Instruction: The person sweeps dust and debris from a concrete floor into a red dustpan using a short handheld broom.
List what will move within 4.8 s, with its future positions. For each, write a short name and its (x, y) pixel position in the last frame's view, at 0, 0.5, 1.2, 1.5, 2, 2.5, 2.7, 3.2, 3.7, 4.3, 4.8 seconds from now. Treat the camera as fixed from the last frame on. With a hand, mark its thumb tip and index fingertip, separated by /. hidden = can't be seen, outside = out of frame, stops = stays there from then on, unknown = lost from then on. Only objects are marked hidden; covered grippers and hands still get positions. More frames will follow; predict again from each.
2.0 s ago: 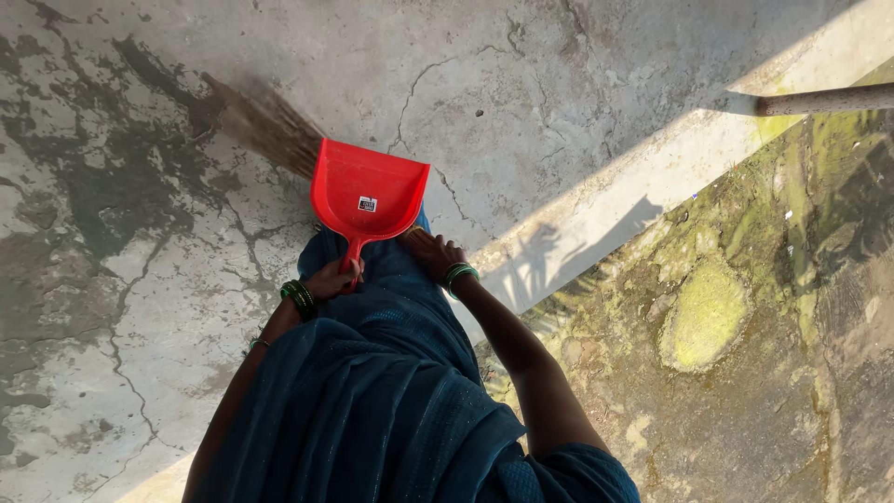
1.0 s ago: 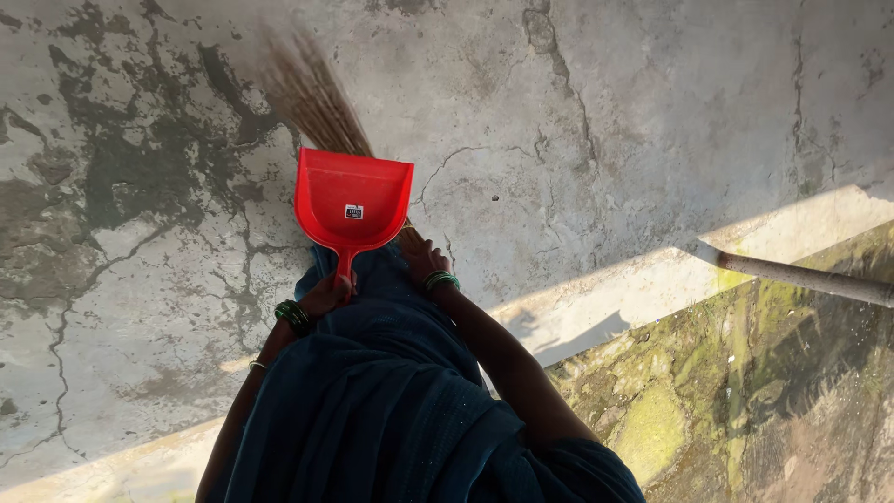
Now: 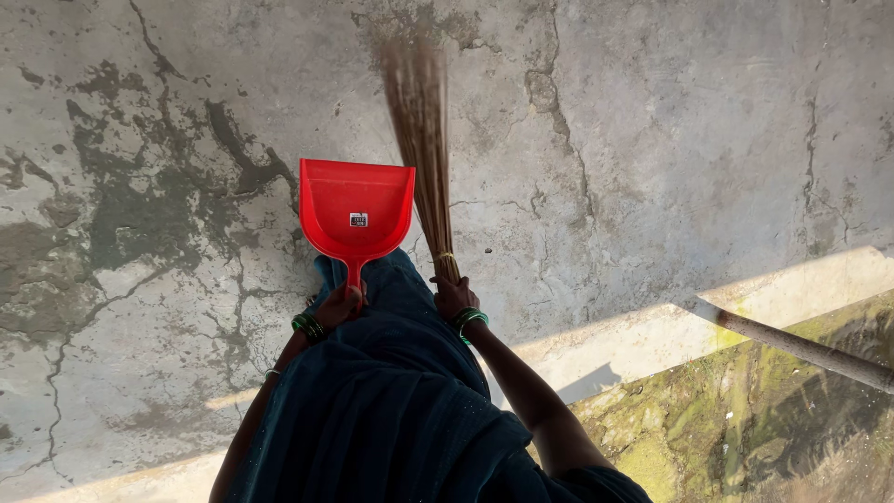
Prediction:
red plastic dustpan: (356, 212) (354, 219) (389, 141) (336, 101) (331, 57) (342, 3) outside outside outside outside outside
short straw hand broom: (427, 170) (375, 151) (335, 78) (251, 107) (477, 98) outside outside outside outside outside outside
left hand: (359, 287)/(368, 292) (361, 289)/(367, 291) (367, 217)/(369, 222) (321, 173)/(320, 189) (303, 121)/(311, 144) (331, 72)/(332, 92) (356, 41)/(356, 64) outside/(397, 17) outside outside outside
right hand: (437, 296)/(433, 278) (403, 249)/(403, 232) (400, 247)/(388, 218) (336, 180)/(336, 170) (416, 157)/(432, 141) (372, 104)/(366, 89) (404, 79)/(397, 70) (484, 28)/(495, 21) (448, 24)/(441, 10) outside outside

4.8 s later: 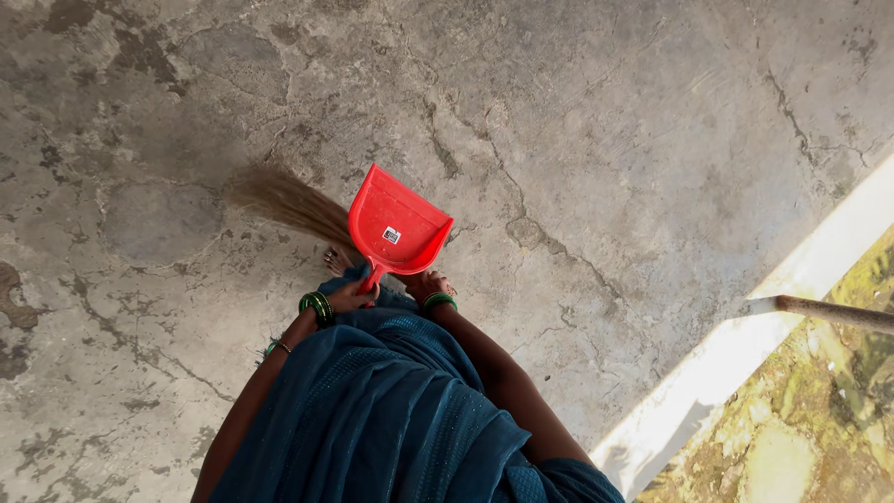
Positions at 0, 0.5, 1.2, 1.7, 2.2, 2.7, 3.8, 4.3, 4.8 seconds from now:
red plastic dustpan: (397, 228) (370, 193) (286, 95) (323, 39) (318, 28) outside outside outside outside
short straw hand broom: (324, 219) (447, 157) (249, 56) (449, 9) (245, 28) outside outside outside outside
left hand: (385, 294)/(386, 293) (364, 258)/(366, 264) (317, 160)/(324, 164) (340, 106)/(343, 120) (331, 94)/(338, 105) (308, 34)/(317, 51) outside outside outside
right hand: (409, 290)/(409, 273) (418, 234)/(425, 214) (353, 136)/(347, 125) (414, 93)/(420, 74) (379, 112)/(356, 93) (402, 44)/(409, 28) outside outside outside

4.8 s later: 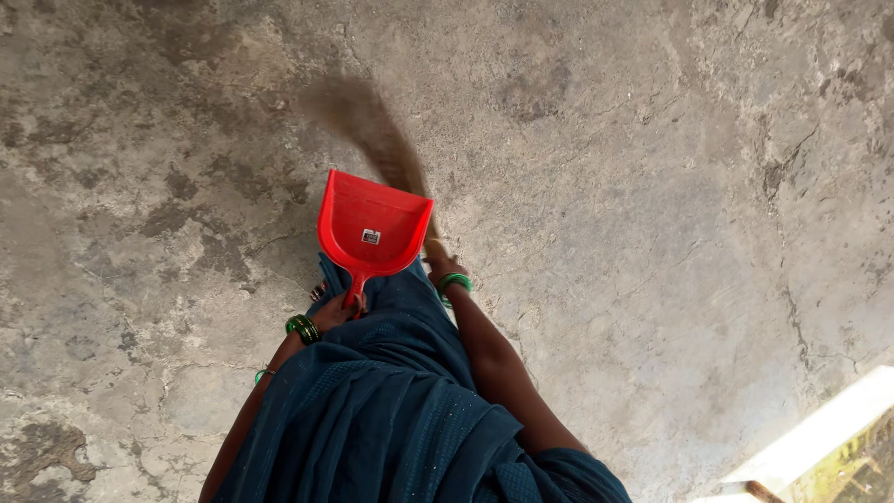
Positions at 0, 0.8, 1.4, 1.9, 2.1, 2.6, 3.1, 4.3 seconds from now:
red plastic dustpan: (373, 229) (404, 154) (403, 69) (389, 32) (365, 13) outside outside outside
short straw hand broom: (397, 163) (348, 84) (477, 62) outside outside outside outside outside
left hand: (367, 296)/(370, 304) (392, 229)/(394, 234) (370, 127)/(367, 139) (361, 97)/(359, 119) (355, 77)/(356, 99) (402, 21)/(402, 47) outside/(406, 16) outside
right hand: (430, 268)/(436, 250) (436, 223)/(426, 205) (450, 160)/(449, 143) (424, 119)/(419, 95) (396, 90)/(394, 80) (493, 39)/(496, 33) (462, 21)/outside outside

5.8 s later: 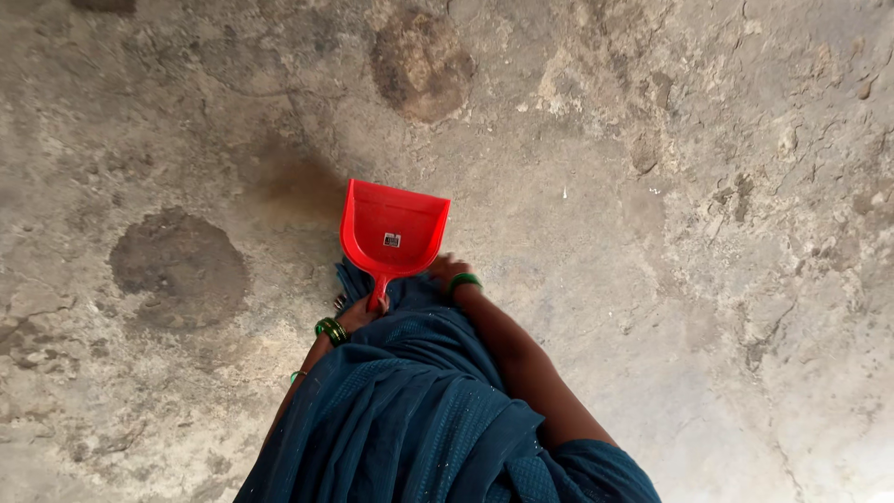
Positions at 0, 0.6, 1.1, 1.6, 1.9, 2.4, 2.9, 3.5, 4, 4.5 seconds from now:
red plastic dustpan: (393, 233) (408, 193) (414, 112) (389, 45) (374, 5) outside outside outside outside outside
short straw hand broom: (324, 200) (536, 159) (336, 91) (507, 69) outside outside outside outside outside outside
left hand: (393, 301)/(396, 302) (408, 255)/(405, 266) (398, 184)/(398, 188) (367, 108)/(366, 126) (357, 80)/(359, 97) outside/(334, 5) outside outside outside outside
right hand: (436, 284)/(427, 271) (481, 224)/(491, 203) (424, 190)/(412, 177) (452, 122)/(463, 108) (416, 89)/(414, 71) outside outside outside outside outside

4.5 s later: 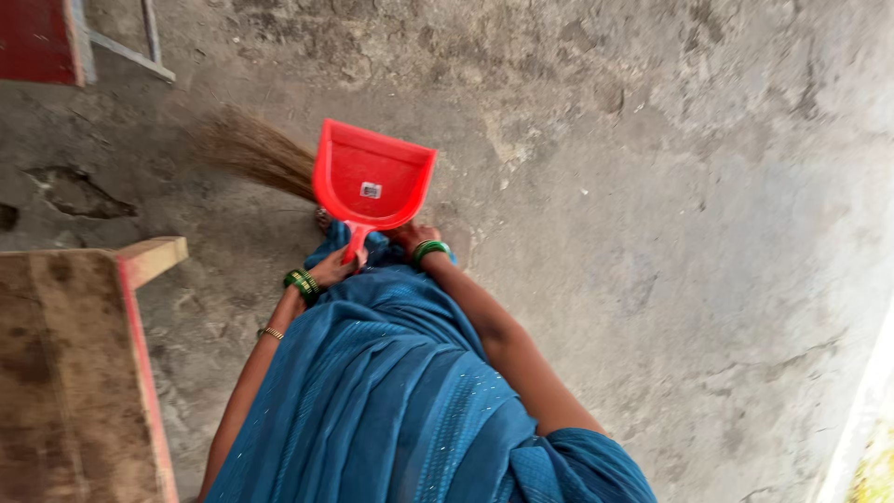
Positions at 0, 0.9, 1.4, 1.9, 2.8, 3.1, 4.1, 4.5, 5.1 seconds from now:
red plastic dustpan: (372, 183) (322, 104) (346, 29) outside outside outside outside outside outside
short straw hand broom: (291, 169) (244, 90) outside outside outside outside outside outside outside
left hand: (365, 253)/(366, 259) (331, 175)/(340, 189) (358, 94)/(362, 113) (358, 54)/(363, 76) outside outside outside outside outside
right hand: (403, 253)/(392, 240) (378, 169)/(362, 165) (453, 68)/(457, 55) (425, 43)/(416, 29) outside outside outside outside outside

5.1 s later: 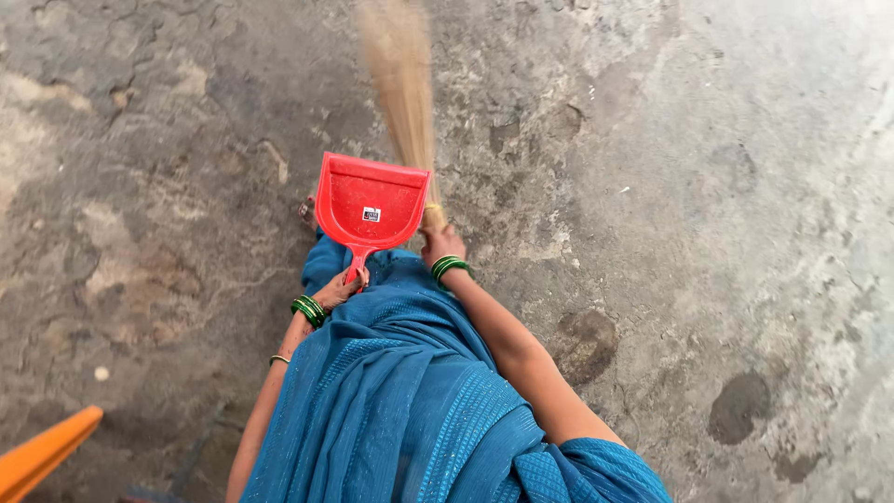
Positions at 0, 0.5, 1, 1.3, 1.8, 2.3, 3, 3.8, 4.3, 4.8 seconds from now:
red plastic dustpan: (372, 207) (332, 157) (324, 125) (299, 89) (350, 23) outside outside outside outside outside
short straw hand broom: (411, 134) (320, 94) (297, 41) (232, 104) outside outside outside outside outside outside
left hand: (367, 274)/(367, 281) (318, 219)/(319, 230) (298, 190)/(302, 207) (299, 146)/(305, 166) (338, 76)/(341, 103) (362, 52)/(364, 71) (349, 3)/(347, 30) outside outside outside
right hand: (428, 246)/(421, 229) (384, 218)/(384, 211) (351, 190)/(355, 186) (340, 183)/(338, 181) (424, 77)/(430, 74) (402, 92)/(390, 83) (432, 22)/(447, 9) outside outside outside

